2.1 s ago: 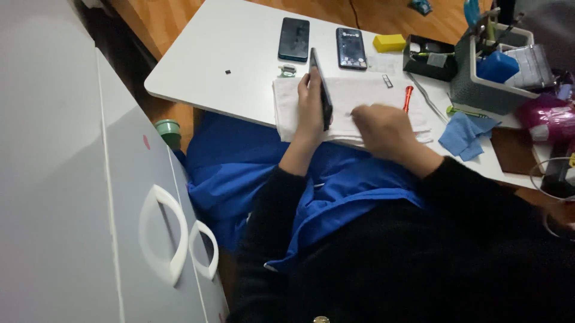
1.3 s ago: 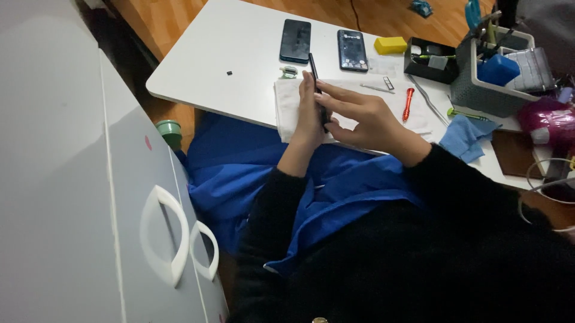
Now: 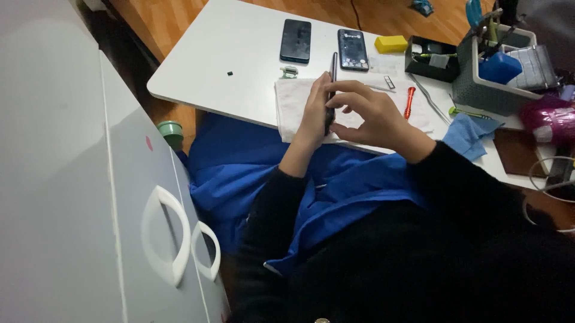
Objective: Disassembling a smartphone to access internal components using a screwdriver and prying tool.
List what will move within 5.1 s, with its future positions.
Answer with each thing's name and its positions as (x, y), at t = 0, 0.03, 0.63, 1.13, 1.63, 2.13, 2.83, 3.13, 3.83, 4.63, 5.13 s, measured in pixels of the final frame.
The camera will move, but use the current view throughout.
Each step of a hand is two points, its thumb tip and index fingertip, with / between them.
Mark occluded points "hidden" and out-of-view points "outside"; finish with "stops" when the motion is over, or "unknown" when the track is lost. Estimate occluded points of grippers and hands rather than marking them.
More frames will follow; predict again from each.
black smartphone being disassembled: (331, 93) (332, 93) (338, 94) (343, 95) (340, 93) (336, 93) (339, 95) (345, 94) (344, 97) (354, 99) (355, 100)
left hand: (325, 75)/(331, 71) (325, 77)/(330, 72) (334, 78)/(341, 69) (338, 83)/(347, 71) (331, 86)/(345, 68) (327, 84)/(336, 64) (330, 83)/(339, 61) (353, 88)/(342, 61) (328, 95)/(347, 65) (350, 95)/(359, 71) (355, 100)/(362, 71)
right hand: (328, 125)/(328, 103) (327, 125)/(328, 103) (328, 125)/(332, 106) (327, 126)/(332, 112) (325, 128)/(326, 114) (328, 130)/(333, 84) (340, 113)/(351, 45) (349, 110)/(348, 48) (344, 105)/(352, 53) (366, 77)/(362, 66) (367, 72)/(364, 67)

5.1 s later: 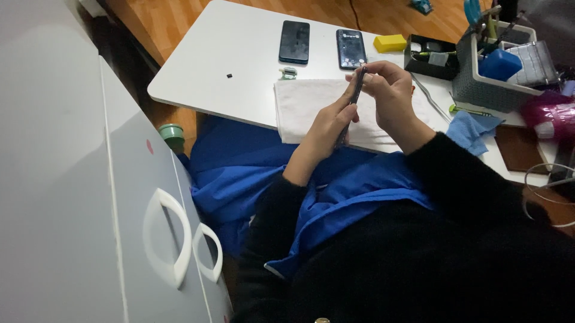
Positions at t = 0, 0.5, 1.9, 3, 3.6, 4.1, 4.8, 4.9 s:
black smartphone being disassembled: (352, 103) (353, 104) (353, 125) (382, 87) (371, 85) (369, 83) (324, 78) (305, 85)
black phone back cover: hidden hidden hidden hidden hidden hidden (324, 78) (305, 85)
left hand: (352, 103)/(359, 75) (358, 110)/(358, 77) (363, 150)/(353, 95) (385, 116)/(392, 67) (379, 112)/(368, 57) (372, 125)/(363, 55) (288, 59)/(308, 47) (257, 68)/(299, 42)
right hand: (364, 75)/(361, 70) (370, 69)/(359, 70) (369, 99)/(363, 83) (400, 56)/(397, 12) (383, 54)/(371, 24) (386, 51)/(377, 39) (341, 96)/(345, 76) (316, 112)/(324, 96)

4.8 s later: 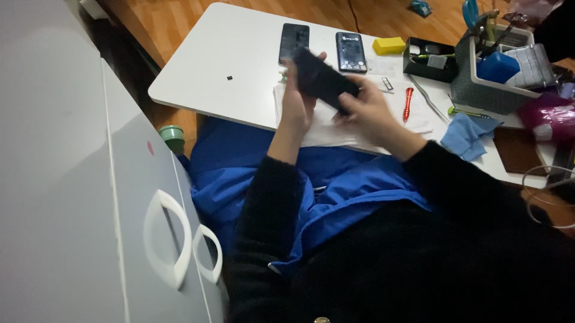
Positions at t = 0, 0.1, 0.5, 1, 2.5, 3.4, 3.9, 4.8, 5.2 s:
black smartphone being disassembled: (324, 81) (305, 87) (303, 92) stops
black phone back cover: (324, 81) (305, 87) (302, 92) (302, 93) (331, 77) (337, 90) (357, 102) stops
left hand: (288, 61)/(308, 49) (257, 70)/(299, 45) (266, 64)/(305, 57) (267, 64)/(305, 57) (261, 69)/(297, 58) (261, 70)/(298, 55) (262, 68)/(301, 54) (287, 64)/(305, 57) (286, 66)/(299, 61)
right hand: (341, 98)/(345, 78) (316, 114)/(324, 98) (310, 127)/(311, 93) (310, 131)/(310, 118) (353, 86)/(346, 74) (331, 103)/(331, 95) (322, 92)/(319, 96) (374, 53)/(370, 51) (411, 52)/(410, 48)

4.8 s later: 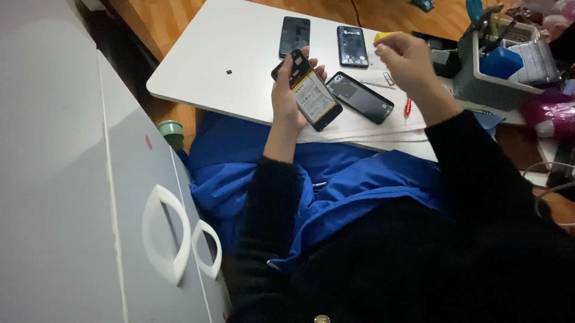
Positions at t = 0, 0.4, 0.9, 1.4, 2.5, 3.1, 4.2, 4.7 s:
black smartphone being disassembled: (307, 91) (307, 91) (305, 90) (297, 86) (299, 88) (303, 89) (317, 110) (321, 105)
black phone back cover: (359, 97) (359, 97) (359, 97) (359, 97) (359, 97) (359, 97) (388, 90) (386, 91)
red screwdriver: (408, 107) (408, 107) (408, 107) (408, 107) (408, 107) (375, 59) (364, 84) (365, 84)
small clear plastic box: (384, 61) (384, 61) (382, 60) (370, 44) (313, 65) stops
left hand: (289, 57)/(307, 51) (288, 59)/(301, 55) (285, 59)/(298, 54) (257, 66)/(272, 48) (264, 63)/(280, 51) (272, 61)/(287, 51) (318, 131)/(307, 76) (328, 123)/(307, 75)
right hand: (378, 47)/(373, 45) (415, 47)/(414, 43) (379, 68)/(379, 47) (368, 53)/(377, 43) (381, 58)/(406, 64) (379, 51)/(380, 53) (354, 99)/(349, 91) (372, 101)/(363, 72)

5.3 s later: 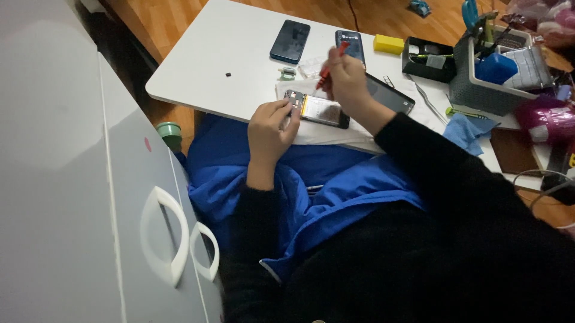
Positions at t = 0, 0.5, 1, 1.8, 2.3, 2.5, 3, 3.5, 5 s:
red screwdriver: (331, 68) (321, 72) (318, 75) (311, 73) (311, 73) (311, 74) (310, 78) (312, 81) (307, 84)
right hand: (332, 48)/(324, 73) (316, 63)/(315, 74) (312, 68)/(313, 77) (305, 77)/(304, 63) (306, 72)/(308, 63) (310, 71)/(306, 46) (313, 69)/(304, 50) (321, 59)/(306, 39) (316, 76)/(285, 53)

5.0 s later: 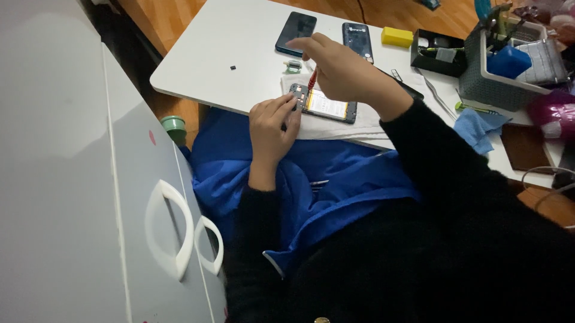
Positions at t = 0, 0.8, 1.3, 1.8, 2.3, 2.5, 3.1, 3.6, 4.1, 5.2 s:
red screwdriver: (314, 77) (313, 79) (312, 80) (315, 77) (313, 79) (314, 76) (320, 70) (347, 42) (351, 45) (357, 48)
right hand: (323, 68)/(291, 45) (315, 63)/(292, 42) (304, 62)/(298, 54) (310, 60)/(313, 57) (312, 59)/(310, 56) (317, 66)/(308, 48) (322, 60)/(314, 43) (351, 38)/(351, 24) (356, 40)/(356, 31) (361, 40)/(362, 30)

